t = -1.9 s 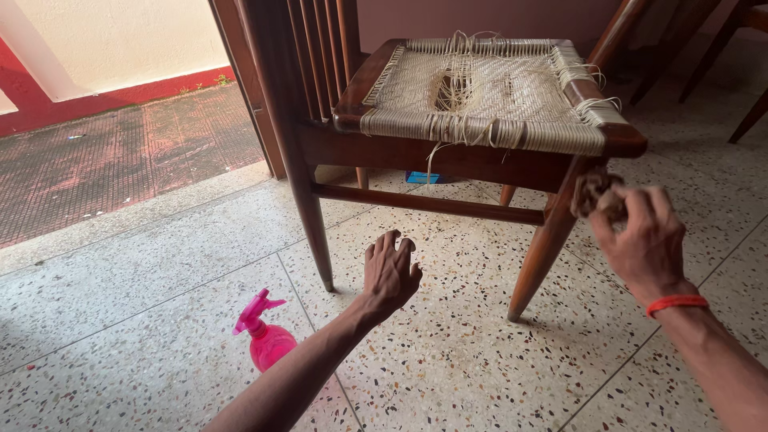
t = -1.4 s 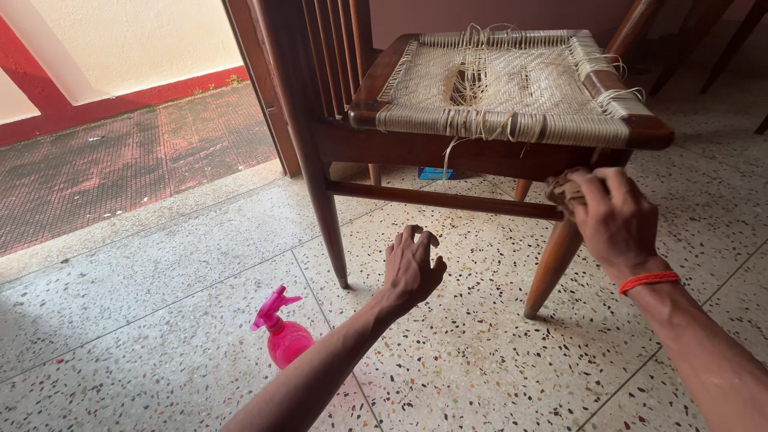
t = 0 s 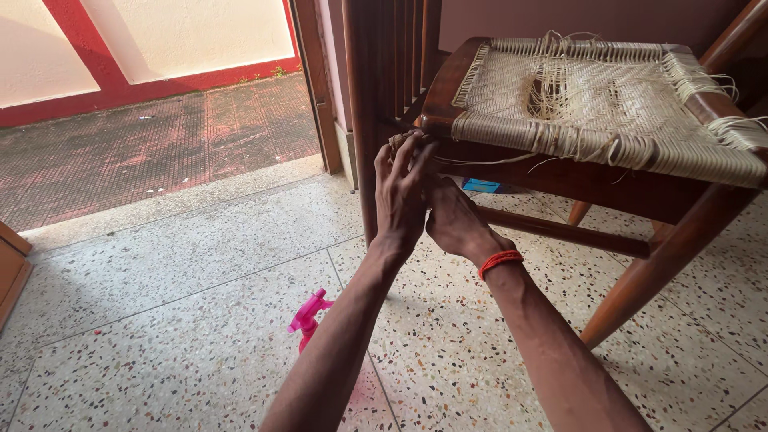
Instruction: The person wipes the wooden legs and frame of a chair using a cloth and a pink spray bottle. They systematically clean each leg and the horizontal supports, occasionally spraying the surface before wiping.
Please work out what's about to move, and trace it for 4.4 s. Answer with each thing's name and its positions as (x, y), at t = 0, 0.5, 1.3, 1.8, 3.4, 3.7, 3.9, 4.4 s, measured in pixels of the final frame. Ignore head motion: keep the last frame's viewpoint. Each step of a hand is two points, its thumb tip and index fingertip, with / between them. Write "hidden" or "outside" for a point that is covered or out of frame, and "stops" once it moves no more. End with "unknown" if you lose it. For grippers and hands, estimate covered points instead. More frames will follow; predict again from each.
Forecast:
brown cleaning cloth: (406, 144) (396, 136) (413, 128) (397, 116) (367, 157) (394, 157) (451, 160) (477, 171)
left hand: (422, 172)/(429, 142) (396, 141)/(392, 120) (411, 121)/(400, 110) (396, 109)/(393, 96) (375, 173)/(361, 157) (401, 164)/(394, 155) (455, 167)/(451, 160) (476, 175)/(478, 168)
right hand: (429, 211)/(409, 174) (510, 131)/(518, 112) (486, 166)/(516, 113) (480, 169)/(515, 113) (563, 159)/(576, 126) unknown

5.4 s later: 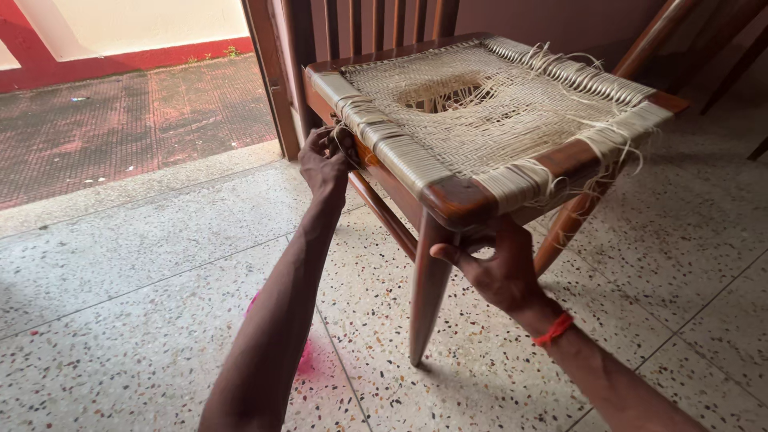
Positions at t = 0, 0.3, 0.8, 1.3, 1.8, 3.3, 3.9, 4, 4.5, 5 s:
wooden chair with woven seat: (474, 132) (465, 117) (463, 117) (458, 118) (463, 116) (456, 114) (460, 115) (465, 118) (529, 138) (661, 149)
brown cleaning cloth: (340, 142) (343, 146) (329, 154) (379, 157) (424, 165) (422, 207) (427, 196) (427, 200) (446, 210) (533, 206)
left hand: (348, 145)/(340, 131) (350, 145)/(339, 135) (337, 148)/(324, 146) (349, 140)/(370, 133) (362, 151)/(392, 135) (384, 200)/(385, 198) (409, 203)/(378, 203) (409, 204)/(379, 204) (425, 209)/(403, 201) (509, 198)/(493, 185)
right hand: (436, 251)/(458, 215) (407, 227)/(429, 193) (388, 231)/(411, 225) (379, 172)/(377, 132) (422, 171)/(421, 142) (416, 207)/(422, 194) (445, 184)/(446, 181) (447, 185)/(447, 182) (468, 197)/(467, 196) (561, 206)/(560, 193)

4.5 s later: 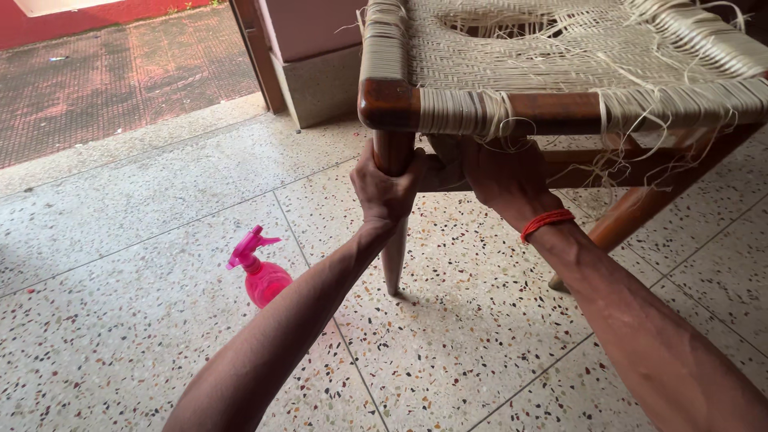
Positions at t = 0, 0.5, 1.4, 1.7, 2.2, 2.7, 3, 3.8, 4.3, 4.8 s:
wooden chair with woven seat: (540, 70) (685, 81) (654, 111) (641, 135) (665, 167) (659, 124) (659, 124) (635, 111) (617, 132) (639, 110)
brown cleaning cloth: (445, 156) (537, 152) (524, 131) (540, 138) (526, 135) (528, 126) (515, 105) (518, 112) (490, 145) (477, 184)
left hand: (422, 155)/(398, 148) (512, 142)/(495, 129) (478, 187)/(473, 131) (477, 189)/(466, 138) (503, 117)/(485, 102) (486, 185)/(463, 132) (483, 188)/(459, 133) (475, 199)/(455, 163) (464, 222)/(462, 191) (453, 220)/(450, 195)
right hand: (468, 142)/(468, 140) (567, 151)/(567, 137) (502, 162)/(492, 138) (510, 162)/(492, 141) (529, 157)/(511, 148) (527, 162)/(504, 139) (514, 135)/(495, 112) (488, 160)/(470, 135) (476, 177)/(464, 169) (473, 205)/(458, 201)

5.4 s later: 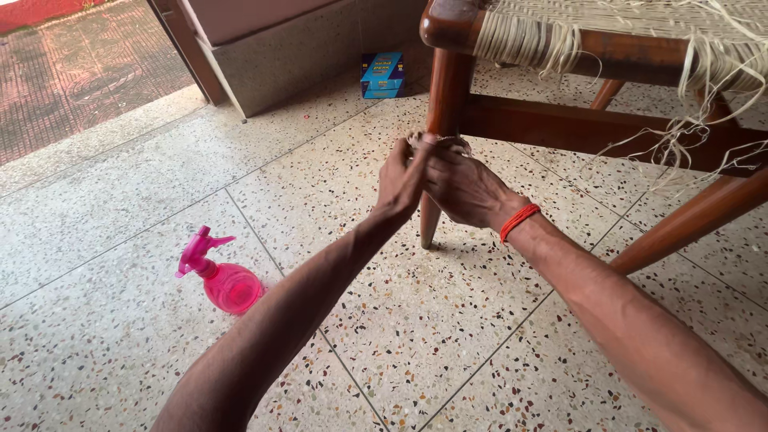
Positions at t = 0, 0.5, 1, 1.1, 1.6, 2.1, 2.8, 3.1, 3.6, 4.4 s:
wooden chair with woven seat: (606, 50) (606, 50) (630, 30) (634, 27) (633, 8) (630, 24) (629, 38) (630, 35) (634, 38) outside
brown cleaning cloth: (438, 145) (431, 119) (432, 98) (429, 112) (429, 80) (420, 154) (423, 80) (421, 100) (423, 95) (416, 92)
left hand: (422, 140)/(409, 142) (435, 116)/(419, 119) (412, 69)/(407, 74) (410, 91)/(419, 92) (412, 55)/(428, 62) (417, 131)/(419, 133) (416, 84)/(429, 76) (417, 96)/(432, 94) (416, 88)/(438, 92) (409, 85)/(424, 102)
right hand: (433, 179)/(413, 158) (457, 155)/(442, 149) (492, 107)/(507, 112) (492, 105)/(507, 108) (496, 109)/(507, 108) (454, 139)/(478, 99) (444, 150)/(478, 97) (445, 151)/(478, 97) (441, 150)/(480, 95) (457, 170)/(476, 103)

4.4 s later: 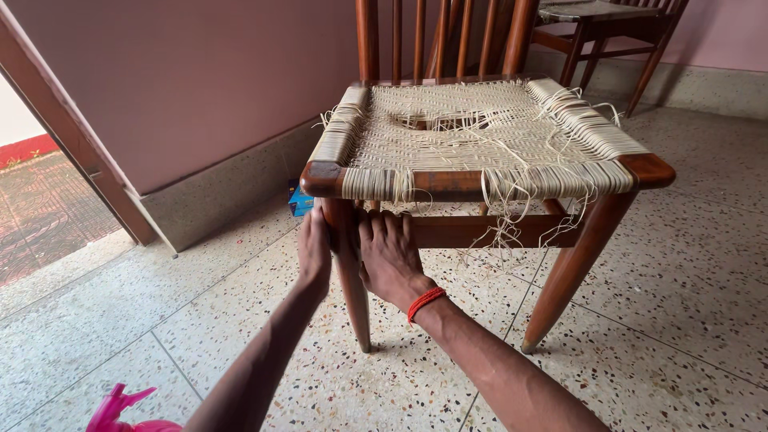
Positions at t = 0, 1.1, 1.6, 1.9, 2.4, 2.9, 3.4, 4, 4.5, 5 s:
wooden chair with woven seat: (462, 144) (458, 144) (448, 152) (451, 151) (458, 145) stops
brown cleaning cloth: (320, 216) (327, 242) (343, 228) (320, 225) (328, 223) (331, 237) (335, 251) (339, 266) (341, 245) (349, 219)
left hand: (313, 212)/(329, 222) (319, 231)/(324, 232) (312, 209)/(321, 208) (312, 221)/(321, 220) (314, 210)/(335, 213) (328, 225)/(341, 230) (346, 270)/(338, 237) (343, 276)/(316, 238) (344, 250)/(322, 231) (354, 238)/(326, 215)
right hand: (365, 274)/(368, 219) (371, 275)/(368, 226) (367, 279)/(365, 226) (367, 277)/(368, 223) (382, 266)/(369, 221) (382, 260)/(376, 225) (379, 263)/(374, 225) (374, 267)/(374, 229) (354, 250)/(360, 216) (372, 215)/(374, 203)

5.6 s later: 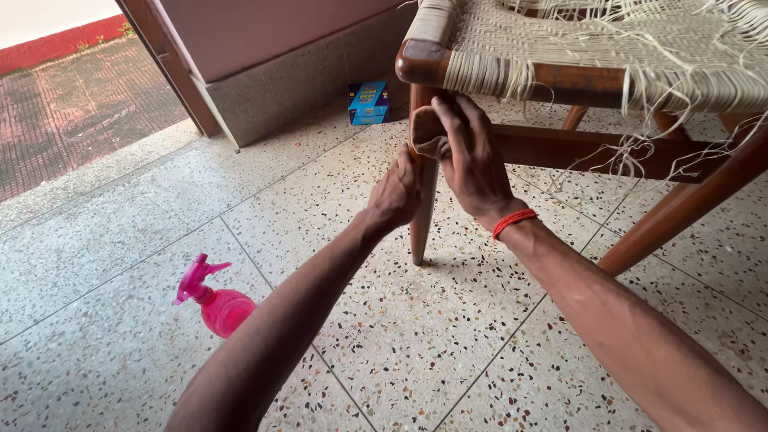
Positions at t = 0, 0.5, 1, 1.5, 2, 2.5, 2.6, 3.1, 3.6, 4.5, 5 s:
wooden chair with woven seat: (576, 62) (568, 65) (542, 68) (539, 70) (540, 73) (536, 78) (539, 79) (534, 91) (520, 109) (510, 119) (508, 118)
brown cleaning cloth: (430, 132) (445, 187) (442, 195) (441, 215) (443, 187) (414, 228) (414, 224) (420, 241) (447, 221) (430, 258) (433, 256)
left hand: (413, 179)/(408, 150) (433, 123)/(419, 97) (453, 129)/(441, 110) (451, 130)/(438, 115) (449, 128)/(435, 121) (455, 132)/(431, 122) (457, 140)/(427, 122) (443, 189)/(415, 154) (445, 202)/(431, 184) stops
right hand: (441, 154)/(440, 104) (449, 187)/(443, 171) (443, 186)/(437, 185) (432, 216)/(439, 200) (437, 209)/(416, 193) (420, 244)/(410, 236) (415, 240)/(405, 230) (419, 256)/(414, 247) (446, 209)/(436, 208) (440, 229)/(428, 232) (441, 222)/(432, 229)

